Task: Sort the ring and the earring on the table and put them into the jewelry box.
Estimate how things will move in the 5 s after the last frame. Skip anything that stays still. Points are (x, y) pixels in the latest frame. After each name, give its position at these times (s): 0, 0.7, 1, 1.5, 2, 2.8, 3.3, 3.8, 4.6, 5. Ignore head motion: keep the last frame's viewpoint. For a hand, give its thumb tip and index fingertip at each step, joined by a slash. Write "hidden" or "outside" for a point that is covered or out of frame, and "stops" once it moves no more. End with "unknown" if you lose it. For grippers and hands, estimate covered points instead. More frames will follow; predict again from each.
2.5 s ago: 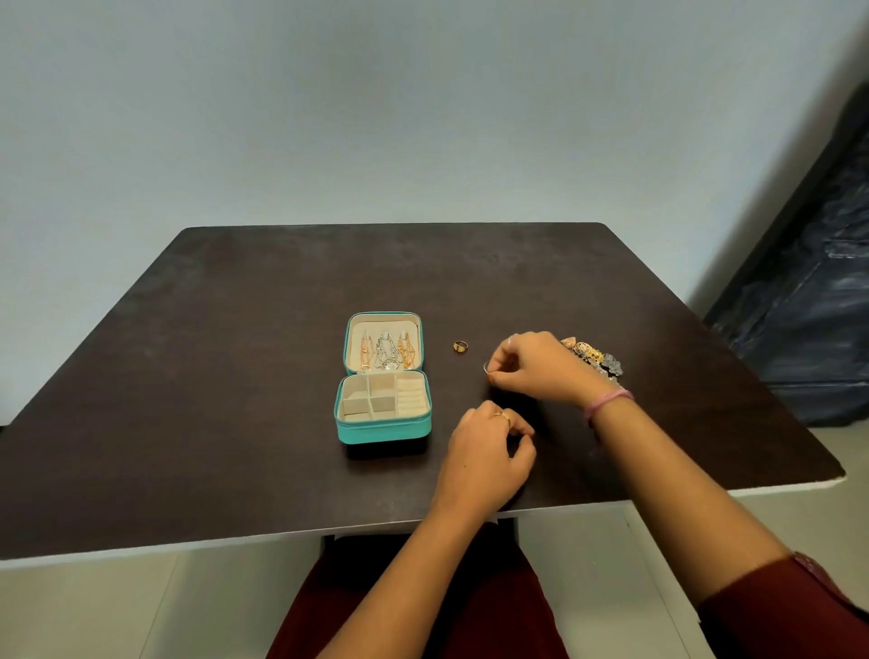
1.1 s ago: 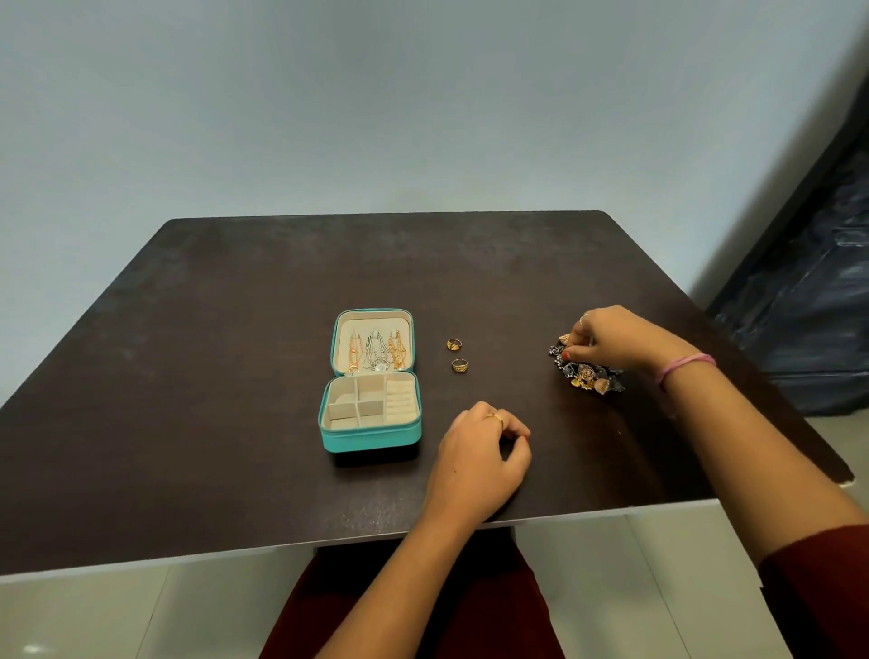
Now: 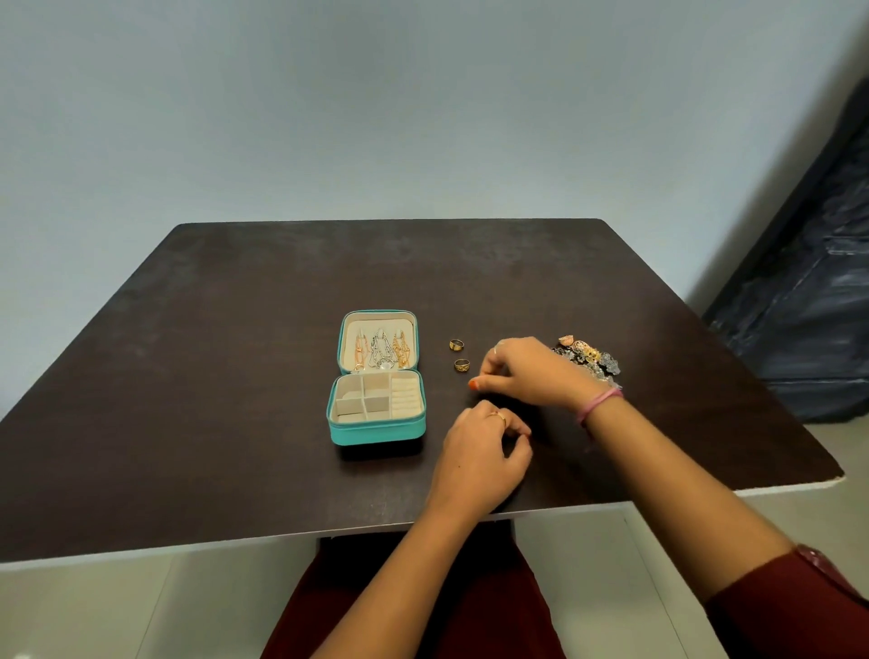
gold ring: hidden hidden hidden hidden hidden (625, 361) (632, 342) (579, 345) (471, 411) (471, 411)
left hand: (526, 430)/(531, 426) (534, 433)/(539, 427) (571, 433)/(554, 408) (588, 398)/(569, 362) (581, 390)/(557, 360) (580, 381)/(557, 347) (579, 385)/(559, 351) (584, 419)/(575, 413) (556, 461)/(553, 462) (560, 455)/(563, 454)
right hand: (470, 381)/(484, 387) (621, 337)/(608, 329) (644, 364)/(619, 349) (646, 367)/(623, 352) (635, 356)/(623, 348) (622, 370)/(621, 359) (621, 356)/(627, 348) (585, 355)/(578, 350) (557, 369)/(544, 358) (589, 397)/(584, 369)

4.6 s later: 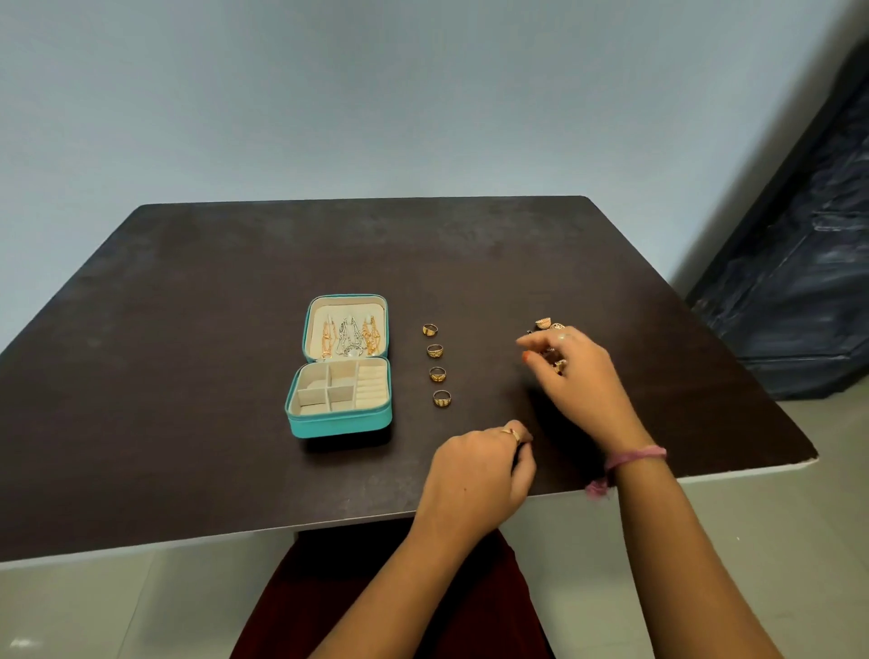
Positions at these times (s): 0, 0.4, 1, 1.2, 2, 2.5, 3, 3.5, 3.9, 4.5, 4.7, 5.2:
gold ring: (437, 375) (437, 375) (437, 375) (437, 375) (437, 375) (437, 375) (437, 375) (437, 375) (434, 374) (381, 394) stops
gold ring: (441, 398) (441, 398) (441, 398) (441, 398) (436, 399) (374, 381) stops
left hand: (526, 450)/(524, 450) (530, 444)/(534, 442) (322, 368)/(328, 355) (312, 362)/(300, 336) (368, 451)/(318, 353) (360, 464)/(315, 356) (359, 466)/(331, 375) (357, 466)/(350, 432) (357, 468)/(344, 438) stops
right hand: (530, 354)/(517, 343) (564, 382)/(560, 354) (556, 399)/(544, 389) (522, 406)/(507, 392) (443, 400)/(434, 395) (378, 373)/(374, 378) (370, 379)/(373, 379) (439, 340)/(434, 341) (431, 373)/(428, 374) (383, 394)/(375, 402) (375, 392)/(374, 399) (440, 328)/(436, 334)

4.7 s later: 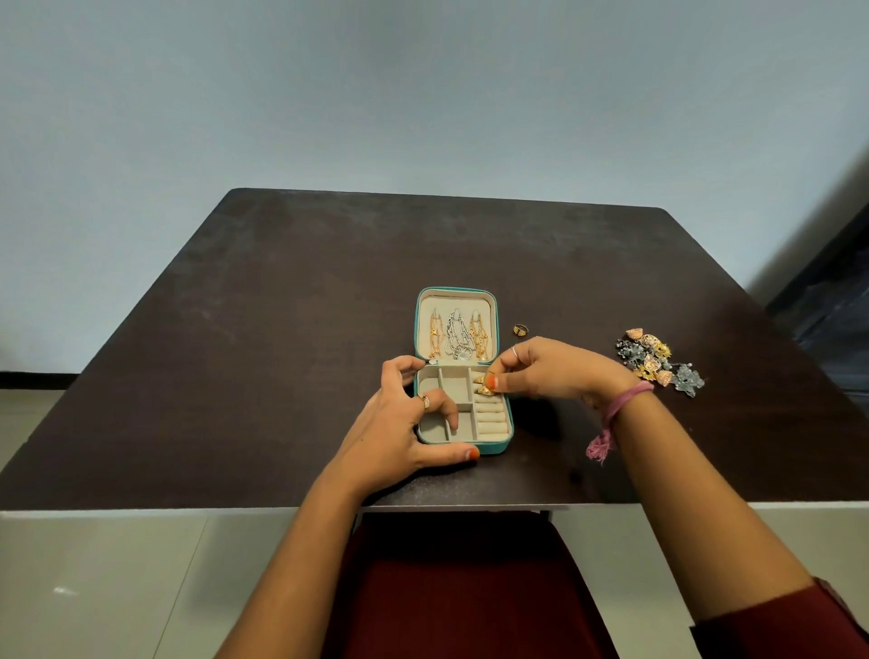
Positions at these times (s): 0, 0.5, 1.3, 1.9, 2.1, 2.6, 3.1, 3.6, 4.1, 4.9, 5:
gold ring: (520, 330) (520, 330) (520, 330) (520, 330) (520, 330) (517, 344) (492, 416) (487, 418) (500, 408) stops
gold ring: (528, 351) (528, 351) (494, 404) (485, 408) (492, 402) stops
left hand: (473, 458)/(453, 429) (475, 456)/(453, 428) (473, 456)/(454, 426) (475, 457)/(455, 426) (474, 457)/(454, 424) (475, 455)/(454, 424) (476, 455)/(457, 424) (476, 456)/(455, 425) (484, 452)/(439, 375) (484, 452)/(444, 382) (485, 453)/(443, 381)
right hand: (481, 386)/(482, 392) (545, 329)/(540, 335) (499, 399)/(492, 404) (484, 405)/(486, 403) (520, 335)/(516, 340) (518, 335)/(513, 346) (491, 409)/(489, 419) (489, 411)/(496, 412) (514, 396)/(498, 375) stops

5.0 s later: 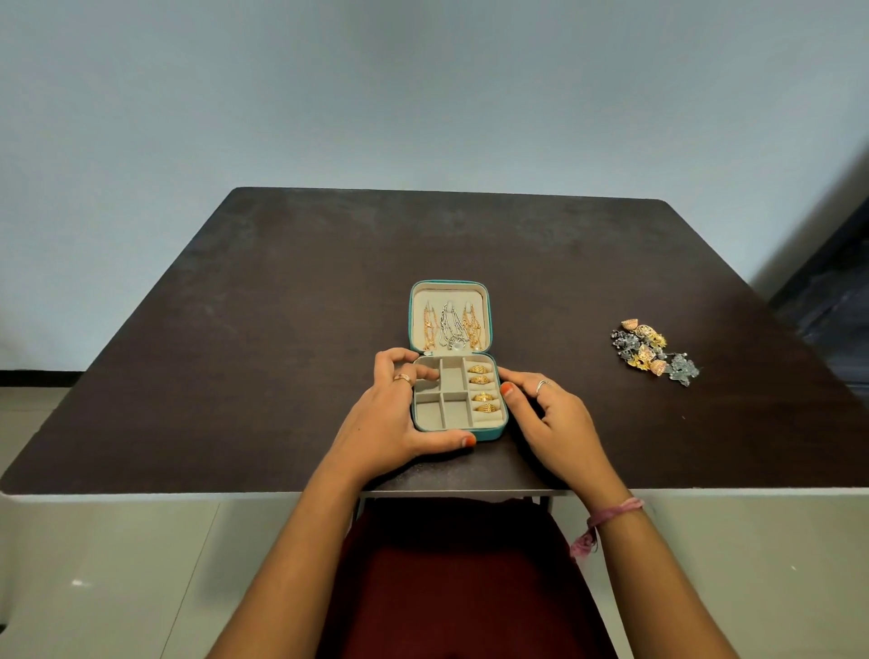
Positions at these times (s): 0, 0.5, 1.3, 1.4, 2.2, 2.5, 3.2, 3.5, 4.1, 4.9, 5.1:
rose-gold bell earring: (654, 364) (654, 364) (658, 362) (654, 363) (658, 346) (649, 350) (615, 353) (614, 357) (607, 364) stops
dark silver dangling earring: hidden hidden hidden hidden hidden hidden (614, 381) (613, 383) (636, 377) hidden hidden
left hand: (475, 440)/(436, 371) (472, 427)/(427, 349) (452, 337)/(421, 298) (470, 323)/(446, 287) (611, 373)/(645, 348) (627, 361)/(647, 324) (609, 357)/(606, 333) (605, 358)/(610, 335) (592, 353)/(601, 334) stops
right hand: (507, 385)/(492, 363) (521, 392)/(508, 374) (658, 351)/(654, 353) (653, 354)/(649, 359) (675, 331)/(669, 335) (659, 339)/(660, 340) (626, 370)/(636, 336) (617, 371)/(618, 342) (657, 354)/(660, 335) (636, 320)/(631, 316) (632, 322)/(630, 326)

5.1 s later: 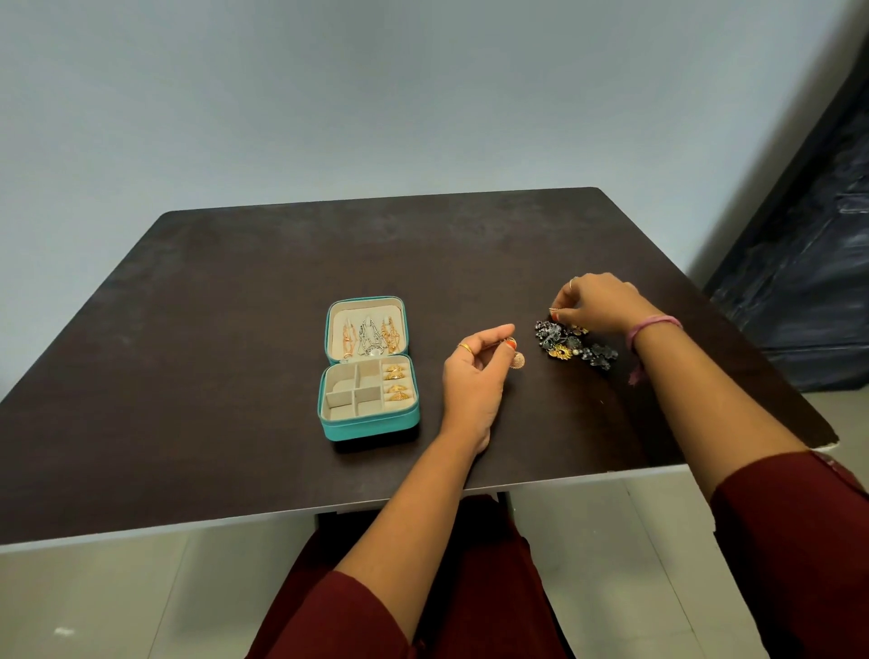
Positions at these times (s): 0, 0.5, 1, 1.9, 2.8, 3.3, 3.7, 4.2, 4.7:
rose-gold bell earring: (516, 356) (514, 360) (515, 365) (515, 366) (480, 336) (449, 328) (443, 347) (440, 351) (434, 349)
rose-gold bell earring: (555, 315) (561, 288) (529, 318) (531, 354) (501, 333) (477, 332) (460, 347) (457, 349) (450, 354)
left hand: (511, 345)/(511, 326) (509, 344)/(520, 327) (521, 347)/(516, 334) (516, 343)/(521, 339) (478, 329)/(484, 310) (450, 322)/(463, 315) (449, 345)/(453, 334) (444, 322)/(444, 316) (432, 306)/(433, 306)
right hand: (554, 311)/(553, 315) (570, 282)/(570, 283) (534, 320)/(537, 309) (539, 345)/(522, 331) (509, 321)/(497, 312) (483, 322)/(470, 315) (466, 337)/(455, 332) (467, 337)/(457, 337) (472, 338)/(464, 336)

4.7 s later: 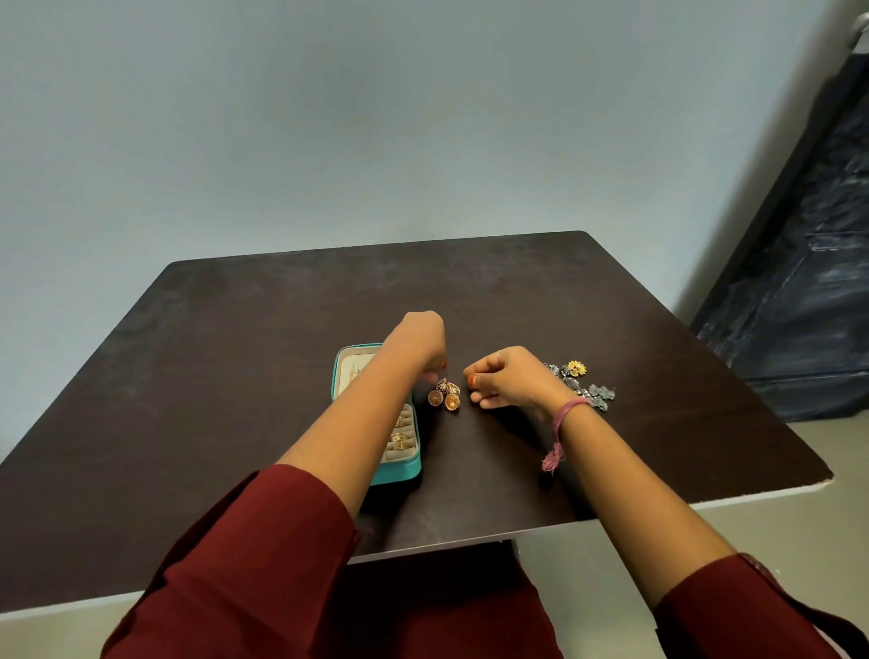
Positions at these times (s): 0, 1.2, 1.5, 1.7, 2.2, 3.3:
gold flower earring: (576, 368) (576, 368) (584, 367) (612, 351) (635, 355) (632, 372)
left hand: (434, 351)/(435, 352) (556, 404)/(560, 394) (556, 401)/(559, 398) (557, 403)/(559, 389) (563, 401)/(561, 389) (570, 428)/(573, 400)
right hand: (474, 382)/(466, 380) (580, 374)/(568, 366) (587, 371)/(582, 370) (618, 356)/(609, 354) (646, 357)/(641, 352) (619, 381)/(623, 359)

